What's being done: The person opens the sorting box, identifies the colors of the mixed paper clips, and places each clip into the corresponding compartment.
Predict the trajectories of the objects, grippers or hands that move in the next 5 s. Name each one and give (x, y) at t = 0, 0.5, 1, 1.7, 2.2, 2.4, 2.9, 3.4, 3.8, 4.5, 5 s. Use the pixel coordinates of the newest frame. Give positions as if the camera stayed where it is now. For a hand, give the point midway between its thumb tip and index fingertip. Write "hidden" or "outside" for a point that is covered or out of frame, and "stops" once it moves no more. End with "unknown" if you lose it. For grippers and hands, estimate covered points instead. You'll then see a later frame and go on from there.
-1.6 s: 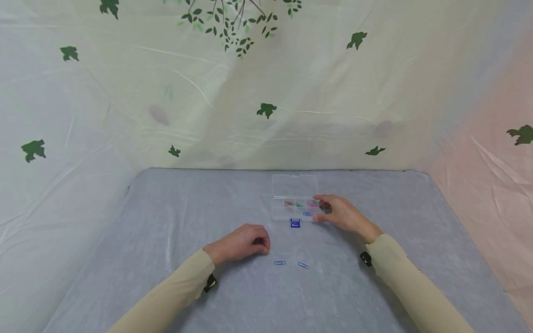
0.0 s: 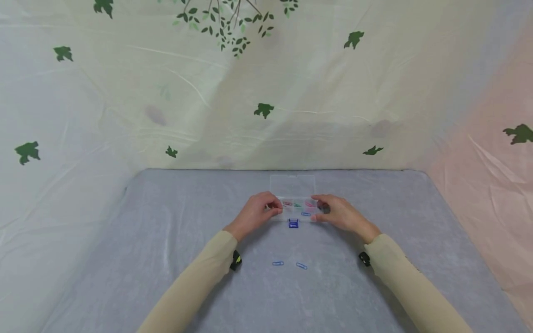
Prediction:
blue paper clip: (301, 266) (301, 266) (301, 266) (301, 266) (301, 266) (301, 266) (301, 266) (301, 266) (300, 264) (299, 267) (303, 252)
right hand: (312, 207) (312, 207) (312, 207) (312, 207) (316, 209) (315, 219) (307, 247) (300, 262) (298, 266) (301, 266) (305, 251)

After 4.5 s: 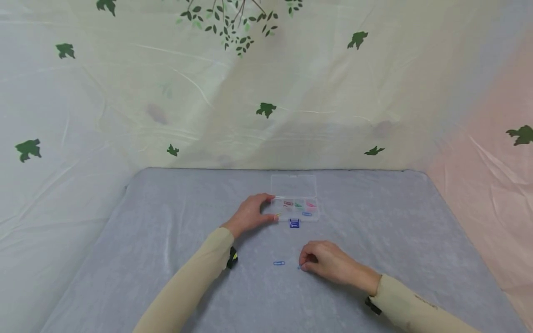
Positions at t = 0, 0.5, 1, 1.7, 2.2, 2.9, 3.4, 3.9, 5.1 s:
blue paper clip: (301, 267) (305, 252) (309, 233) (311, 214) (308, 212) (308, 213) hidden hidden hidden
right hand: (303, 266) (307, 251) (311, 236) (313, 216) (311, 212) (311, 211) (303, 222) (287, 244) (278, 265)

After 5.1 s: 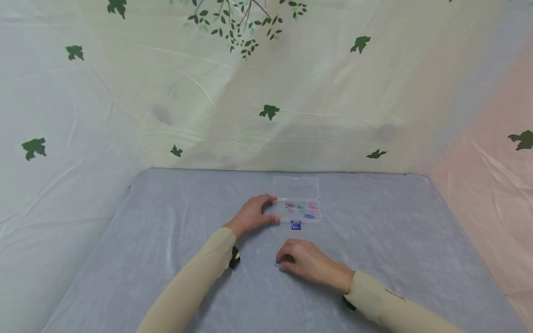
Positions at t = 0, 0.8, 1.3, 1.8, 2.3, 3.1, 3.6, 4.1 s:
blue paper clip: (279, 265) (278, 266) (280, 264) (289, 246) (299, 228) (309, 214) (307, 215) hidden
right hand: (278, 265) (280, 267) (282, 262) (290, 246) (301, 230) (311, 212) stops

